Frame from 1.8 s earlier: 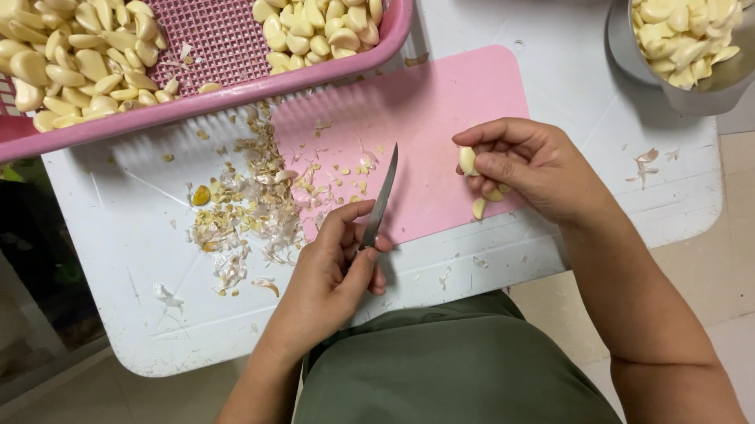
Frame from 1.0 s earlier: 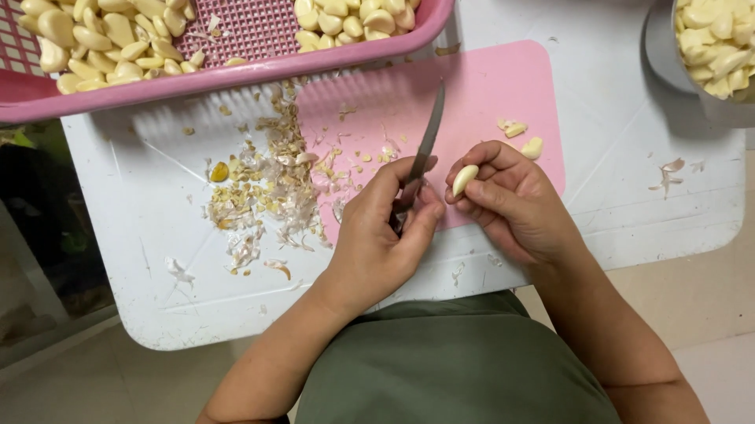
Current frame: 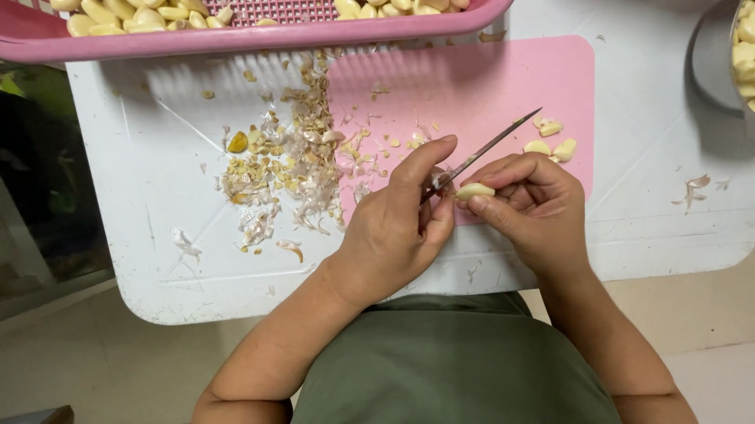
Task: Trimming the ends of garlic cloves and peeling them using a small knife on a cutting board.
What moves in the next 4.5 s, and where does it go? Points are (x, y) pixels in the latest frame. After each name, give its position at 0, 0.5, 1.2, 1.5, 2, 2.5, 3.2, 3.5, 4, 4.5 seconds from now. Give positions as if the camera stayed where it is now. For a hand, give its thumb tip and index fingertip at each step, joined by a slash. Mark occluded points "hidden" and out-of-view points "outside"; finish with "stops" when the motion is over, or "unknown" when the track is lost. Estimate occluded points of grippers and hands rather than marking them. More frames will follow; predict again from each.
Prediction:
small green-handled knife: (451, 175) (455, 181) (478, 188) (484, 194) (497, 178) (479, 190) (478, 186) (469, 165) (464, 162) (488, 181)
peeled garlic clove: (475, 191) (470, 196) (484, 170) (490, 169) (485, 163) (491, 166) (493, 158) (488, 182) (624, 163) (632, 165)
left hand: (449, 201)/(447, 148) (445, 210)/(452, 150) (457, 212)/(469, 173) (464, 214)/(476, 174) (463, 208)/(485, 175) (468, 209)/(482, 161) (469, 205)/(488, 157) (458, 190)/(475, 150) (455, 185)/(470, 144) (473, 199)/(489, 157)
right hand: (471, 201)/(489, 190) (473, 207)/(478, 190) (494, 187)/(506, 173) (500, 188)/(511, 177) (495, 191)/(504, 181) (498, 186)/(508, 163) (502, 179)/(502, 151) (507, 196)/(488, 168) (578, 161)/(583, 132) (563, 158)/(584, 152)

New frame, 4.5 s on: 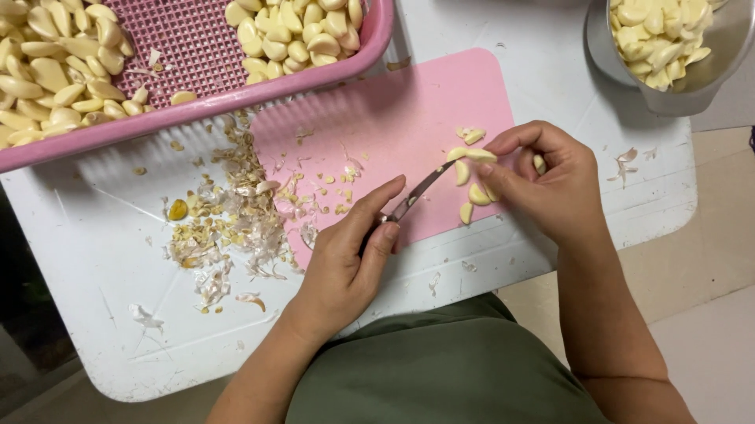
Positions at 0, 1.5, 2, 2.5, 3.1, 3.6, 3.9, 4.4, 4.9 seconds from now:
small green-handled knife: (403, 207) (396, 217) (393, 217) (393, 209) (369, 217) (382, 212) (371, 218) (378, 212) (390, 216)
peeled garlic clove: (539, 164) (459, 194) (456, 203) (457, 204) (448, 201) stops
plump peeled garlic clove: (481, 155) (420, 181) (414, 183) (415, 184) (415, 184) (418, 186) (417, 185) (420, 178) (422, 173)
left hand: (392, 228)/(401, 185) (389, 234)/(394, 179) (387, 236)/(393, 184) (386, 231)/(393, 186) (365, 219)/(387, 173) (379, 227)/(396, 179) (365, 223)/(387, 175) (375, 225)/(386, 172) (387, 233)/(398, 183)
right hand: (480, 167)/(495, 159) (426, 193)/(421, 169) (419, 200)/(411, 179) (406, 196)/(417, 195) (414, 198)/(412, 180) (410, 197)/(411, 178) (417, 199)/(410, 179) (420, 193)/(412, 155) (417, 197)/(413, 164)

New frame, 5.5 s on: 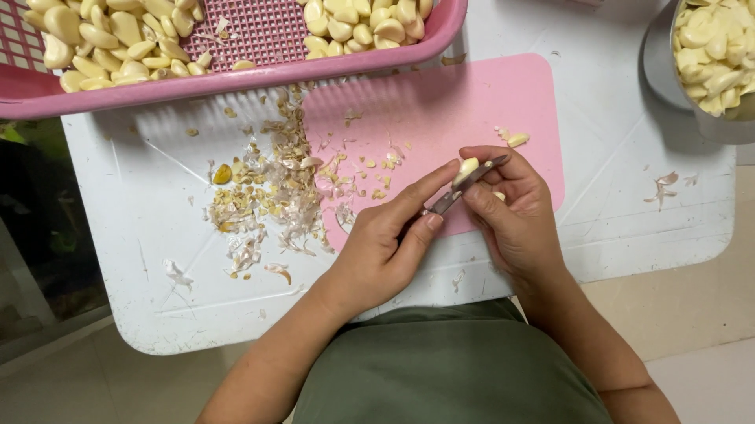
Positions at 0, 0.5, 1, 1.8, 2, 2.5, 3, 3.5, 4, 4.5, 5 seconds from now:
small green-handled knife: (444, 204) (438, 199) (444, 203) (444, 203) (444, 203) (438, 203) (432, 205) (418, 188) (447, 205) (453, 212) (454, 211)
peeled garlic clove: (499, 196) (498, 196) (498, 198) (498, 198) (498, 198) (496, 195) (494, 200) (570, 172) (553, 185) (518, 197) (517, 196)
plump peeled garlic clove: (467, 168) (470, 169) (467, 170) (469, 172) (476, 173) (476, 174) (491, 172) (513, 173) (536, 173) (506, 187) (505, 188)
peeled garlic clove: hidden hidden hidden hidden hidden hidden hidden (507, 172) (498, 175) (472, 189) (472, 188)
left hand: (437, 217)/(453, 167) (434, 213)/(455, 171) (438, 217)/(453, 166) (438, 218)/(456, 168) (437, 218)/(460, 173) (432, 214)/(449, 162) (425, 213)/(452, 167) (414, 194)/(427, 155) (441, 219)/(455, 178) (445, 229)/(464, 186) (445, 227)/(465, 188)
right hand: (466, 188)/(464, 155) (464, 185)/(473, 161) (461, 185)/(467, 160) (463, 184)/(475, 164) (463, 184)/(479, 165) (468, 187)/(481, 165) (494, 185)/(481, 143) (538, 167)/(525, 164) (497, 177)/(501, 173) (477, 195)/(474, 181) (476, 196)/(474, 182)

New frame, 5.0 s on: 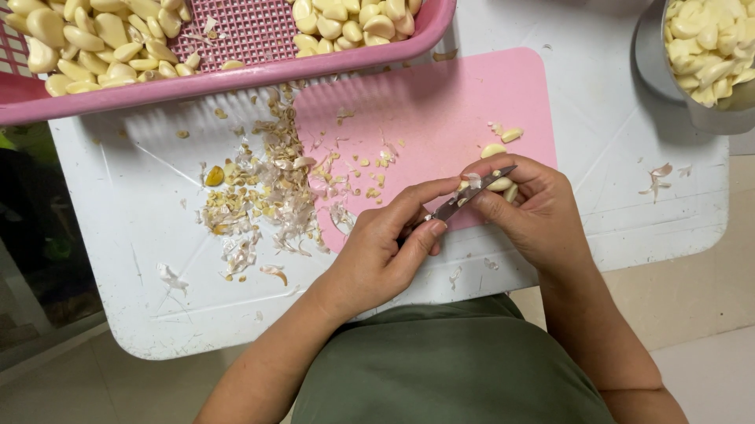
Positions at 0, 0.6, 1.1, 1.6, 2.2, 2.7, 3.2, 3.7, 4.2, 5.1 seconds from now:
small green-handled knife: (447, 208) (434, 192) (445, 191) (444, 196) (418, 186) (421, 188) (428, 191) (429, 195) (434, 195) (427, 197)
peeled garlic clove: (511, 192) (501, 195) (492, 197) hidden hidden hidden hidden hidden hidden hidden
plump peeled garlic clove: (499, 184) (489, 186) (480, 188) hidden hidden hidden hidden hidden hidden hidden
peeled garlic clove: (466, 185) (444, 181) (454, 192) (457, 224) hidden hidden hidden hidden hidden hidden
curved peeled garlic clove: (493, 150) (493, 150) (493, 150) (493, 150) (495, 156) (558, 157) hidden hidden hidden hidden
peeled garlic clove: (514, 191) (514, 191) (514, 191) (514, 191) (514, 191) (514, 191) (512, 190) (455, 185) (454, 186) (472, 288)
left hand: (439, 225)/(458, 185) (427, 209)/(438, 183) (430, 209)/(444, 184) (432, 214)/(445, 192) (411, 196)/(417, 174) (412, 197)/(416, 167) (424, 204)/(424, 172) (419, 225)/(424, 198) (403, 237)/(425, 206) (387, 247)/(414, 208)
right hand: (470, 193)/(467, 179) (447, 189)/(455, 182) (449, 199)/(457, 177) (464, 217)/(459, 197) (497, 158)/(499, 143) (593, 159)/(548, 148) (516, 199)/(524, 191) (466, 191)/(464, 179) (458, 193)/(460, 184) (526, 162)/(513, 167)

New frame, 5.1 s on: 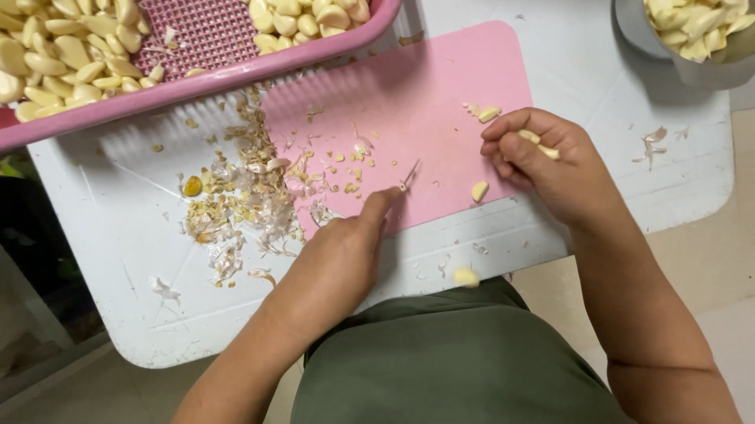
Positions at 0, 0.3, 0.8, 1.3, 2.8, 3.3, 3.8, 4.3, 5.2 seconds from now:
small green-handled knife: (402, 186) (408, 200) (429, 199) (381, 176) (410, 175) (387, 171) (406, 182) (408, 187) (411, 179)
small peeled garlic clove: (479, 191) (479, 191) (449, 182) (422, 162) (425, 161) hidden hidden hidden hidden
slender peeled garlic clove: (515, 149) (515, 149) (515, 149) (515, 149) (515, 149) (515, 149) (521, 153) (599, 123) hidden
garlic clove with bits of skin: (488, 113) (488, 113) (488, 113) (488, 113) (488, 113) (488, 113) (488, 113) (488, 113) (481, 151)
left hand: (365, 241)/(391, 199) (371, 257)/(400, 210) (389, 257)/(420, 208) (353, 236)/(374, 188) (374, 231)/(402, 183) (364, 223)/(378, 180) (377, 237)/(397, 191) (382, 239)/(398, 197) (379, 238)/(403, 189)
right hand: (499, 140)/(487, 147) (511, 205)/(506, 194) (452, 187)/(457, 175) (423, 169)/(435, 160) (427, 169)/(442, 168) (611, 128)/(597, 136) (516, 163)/(520, 155) (580, 112)/(582, 122) (484, 148)/(482, 153)

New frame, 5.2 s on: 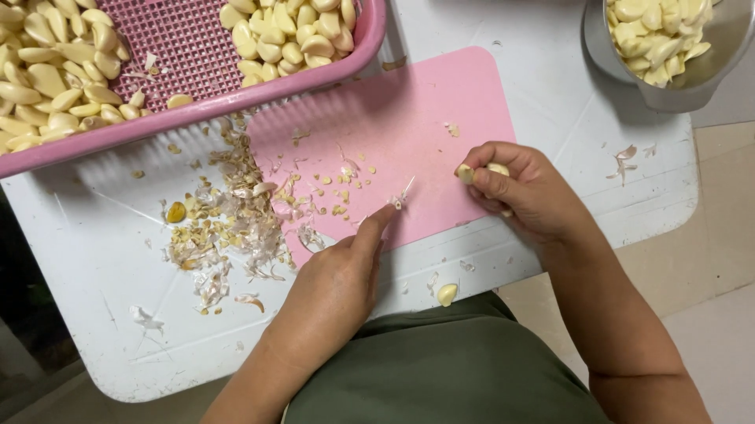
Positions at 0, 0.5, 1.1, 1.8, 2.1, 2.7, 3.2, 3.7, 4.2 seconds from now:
small green-handled knife: (398, 203) (385, 214) (399, 207) (401, 230) (406, 230) (402, 235) (404, 252) (351, 192) (336, 197)
garlic clove with bits of skin: (465, 173) (431, 191) (419, 212) (431, 234) (431, 244) (431, 244) (421, 236) (420, 214) (409, 213)
left hand: (368, 261)/(390, 213) (381, 237)/(388, 202) (404, 225)/(389, 224) (404, 242)/(377, 255) (404, 243)/(380, 250) (405, 248)/(377, 257) (412, 260)/(385, 253) (341, 237)/(343, 184) (376, 223)/(379, 225)
right hand: (467, 173)/(466, 178) (432, 191)/(428, 194) (418, 215)/(411, 215) (418, 223)/(412, 239) (420, 232)/(424, 232) (414, 232)/(417, 233) (411, 228)/(405, 234) (413, 201)/(405, 206) (404, 199)/(396, 197)

